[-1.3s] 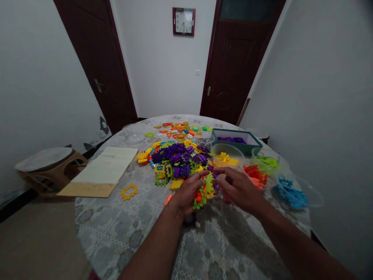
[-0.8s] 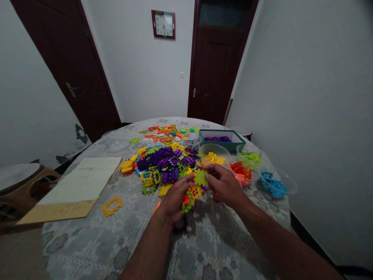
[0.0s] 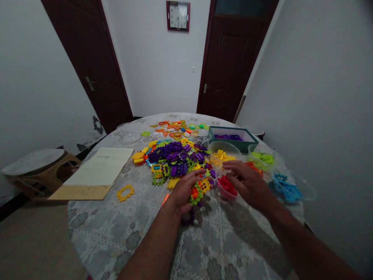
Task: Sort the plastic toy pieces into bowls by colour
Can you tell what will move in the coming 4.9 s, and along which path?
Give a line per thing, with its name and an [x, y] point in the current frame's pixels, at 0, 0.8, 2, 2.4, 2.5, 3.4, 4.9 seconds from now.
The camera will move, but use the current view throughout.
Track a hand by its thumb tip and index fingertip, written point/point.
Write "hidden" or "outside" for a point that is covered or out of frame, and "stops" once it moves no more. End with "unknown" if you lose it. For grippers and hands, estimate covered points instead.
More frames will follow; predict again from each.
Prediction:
yellow window toy piece: [203, 186] [226, 173] hidden hidden hidden hidden hidden
lime green frame toy piece: [196, 196] [193, 190] [200, 187] [214, 177] [230, 171] hidden hidden
orange ridged toy piece: [195, 193] [193, 189] [200, 183] [201, 182] [201, 181] [207, 179] hidden
left hand: [203, 178]/[205, 171] [196, 171]/[203, 172] [200, 181]/[203, 168] [201, 178]/[203, 168] [202, 179]/[201, 166] [206, 175]/[207, 175] [167, 161]/[167, 163]
right hand: [229, 175]/[223, 168] [233, 171]/[229, 168] [207, 192]/[200, 184] [221, 175]/[218, 173] [236, 167]/[234, 162] [240, 173]/[233, 166] [205, 219]/[195, 207]

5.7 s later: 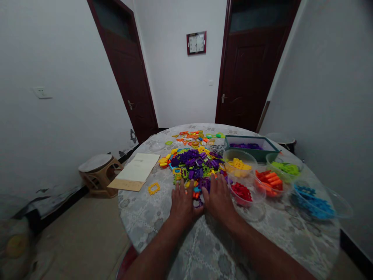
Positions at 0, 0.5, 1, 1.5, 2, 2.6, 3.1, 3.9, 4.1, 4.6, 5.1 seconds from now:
handful of mixed toy pieces: hidden hidden hidden [206, 179] [206, 186] [197, 177] [191, 175] [187, 174] [185, 174] [186, 175] [194, 178]
purple toothed toy piece: hidden hidden hidden hidden hidden hidden hidden [202, 167] [210, 172] [225, 190] [250, 143]
orange ridged toy piece: [196, 195] hidden hidden hidden hidden hidden [183, 166] [180, 164] [180, 162] [184, 161] [192, 164]
blue frame toy piece: hidden hidden hidden hidden hidden hidden [189, 183] [184, 177] [183, 176] [184, 176] [191, 179]
purple ridged toy piece: hidden hidden hidden hidden hidden hidden hidden [190, 171] [189, 170] [191, 172] [198, 175]
left hand: [204, 207]/[192, 182] [195, 194]/[187, 175] [199, 185]/[189, 171] [205, 178]/[199, 169] [206, 175]/[201, 170] [192, 168]/[191, 166] [183, 167]/[188, 166] [180, 166]/[185, 165] [179, 165]/[185, 162] [181, 166]/[186, 160] [189, 168]/[194, 164]
right hand: [205, 189]/[211, 175] [206, 182]/[213, 174] [207, 182]/[209, 178] [212, 178]/[213, 171] [212, 175]/[211, 172] [198, 164]/[198, 163] [195, 161]/[195, 159] [202, 163]/[204, 161] [207, 171]/[209, 167] [228, 189]/[225, 183] [254, 145]/[255, 136]

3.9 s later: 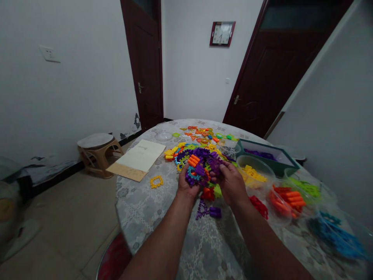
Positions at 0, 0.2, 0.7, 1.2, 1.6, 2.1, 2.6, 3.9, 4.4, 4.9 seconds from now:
handful of mixed toy pieces: [196, 173] [194, 172] [196, 173] [205, 179] stops
purple toothed toy piece: [216, 169] [225, 177] [242, 201] [273, 152] hidden hidden hidden hidden hidden hidden
orange ring toy piece: hidden hidden hidden hidden hidden [225, 177] [266, 175] hidden hidden hidden
orange ridged toy piece: [194, 161] [193, 159] [195, 159] [203, 164] [204, 165] [205, 167] stops
blue frame toy piece: [193, 175] [191, 173] [193, 174] [201, 179] [202, 180] stops
purple ridged toy piece: [200, 170] [199, 169] [202, 171] [210, 177] [210, 178] [212, 180] stops
left hand: [189, 162]/[195, 162] [190, 162]/[195, 159] [192, 162]/[197, 157] [200, 166]/[205, 162] [200, 167]/[206, 165] [200, 167]/[207, 165] [201, 168]/[207, 165] [202, 168]/[207, 163] [202, 168]/[208, 166] [202, 169]/[206, 166]
right hand: [219, 165]/[220, 162] [224, 174]/[224, 170] [249, 201]/[243, 192] [280, 155]/[281, 145] [223, 187]/[218, 175] [232, 179]/[227, 174] [273, 175]/[268, 173] [314, 191]/[308, 188] [248, 194]/[242, 188] [214, 186]/[212, 174]

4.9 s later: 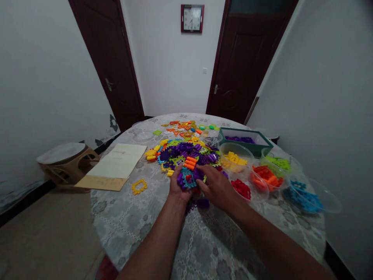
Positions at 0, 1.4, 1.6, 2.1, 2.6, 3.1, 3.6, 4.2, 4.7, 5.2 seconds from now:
orange ridged toy piece: [190, 163] [207, 165] [246, 156] hidden hidden hidden hidden hidden hidden hidden
blue frame toy piece: [188, 178] [190, 178] [191, 179] [191, 180] [189, 180] [210, 165] [307, 178] hidden hidden hidden
purple flat toy piece: hidden hidden hidden hidden hidden hidden [198, 182] [197, 184] [202, 181] [252, 130]
left hand: [185, 165]/[190, 161] [186, 165]/[194, 163] [187, 165]/[194, 164] [187, 165]/[194, 164] [186, 165]/[195, 167] [185, 165]/[192, 164] [186, 165]/[191, 163] [186, 164]/[194, 165] [187, 165]/[194, 165] [189, 167]/[192, 167]
right hand: [199, 180]/[196, 168] [211, 165]/[209, 163] [248, 158]/[246, 151] [268, 161]/[264, 160] [198, 195]/[192, 184] [216, 175]/[213, 172] [304, 179]/[304, 179] [216, 198]/[209, 186] [208, 189]/[204, 185] [254, 136]/[253, 130]

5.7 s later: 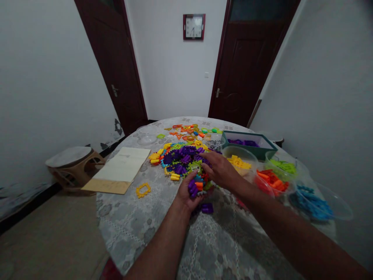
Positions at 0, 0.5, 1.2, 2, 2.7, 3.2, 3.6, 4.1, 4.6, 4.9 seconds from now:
orange frame toy piece: hidden hidden hidden [208, 180] [290, 172] [277, 172] [274, 171] hidden hidden hidden
right hand: [203, 165]/[199, 157] [203, 166]/[200, 163] [278, 152]/[275, 150] [214, 177]/[211, 178] [302, 172]/[300, 173] [297, 176]/[293, 175] [284, 175]/[278, 171] [280, 175]/[272, 170] [202, 203]/[196, 188] [200, 197]/[194, 188]

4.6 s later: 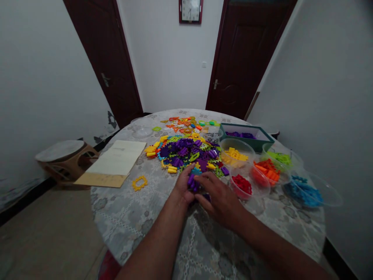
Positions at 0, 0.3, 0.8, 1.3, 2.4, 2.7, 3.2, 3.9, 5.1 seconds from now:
purple ridged toy piece: [193, 183] [192, 180] [243, 166] [252, 133] hidden hidden hidden hidden hidden
purple square toy piece: hidden hidden [202, 163] [202, 163] [233, 132] hidden hidden hidden hidden
blue square toy piece: [196, 172] [195, 171] [194, 170] [196, 171] [198, 174] [198, 173] [198, 170] [308, 170] hidden
left hand: [197, 165]/[202, 168] [195, 164]/[202, 166] [195, 163]/[199, 164] [196, 163]/[201, 165] [198, 164]/[203, 164] [196, 162]/[204, 164] [196, 163]/[204, 167] [200, 168]/[205, 166] [205, 169]/[211, 169]
right hand: [199, 195]/[194, 180] [197, 188]/[191, 180] [252, 168]/[246, 165] [259, 131]/[257, 127] [238, 135]/[237, 130] [228, 146]/[225, 143] [204, 170]/[201, 170] [319, 171]/[319, 167] [209, 178]/[205, 168]

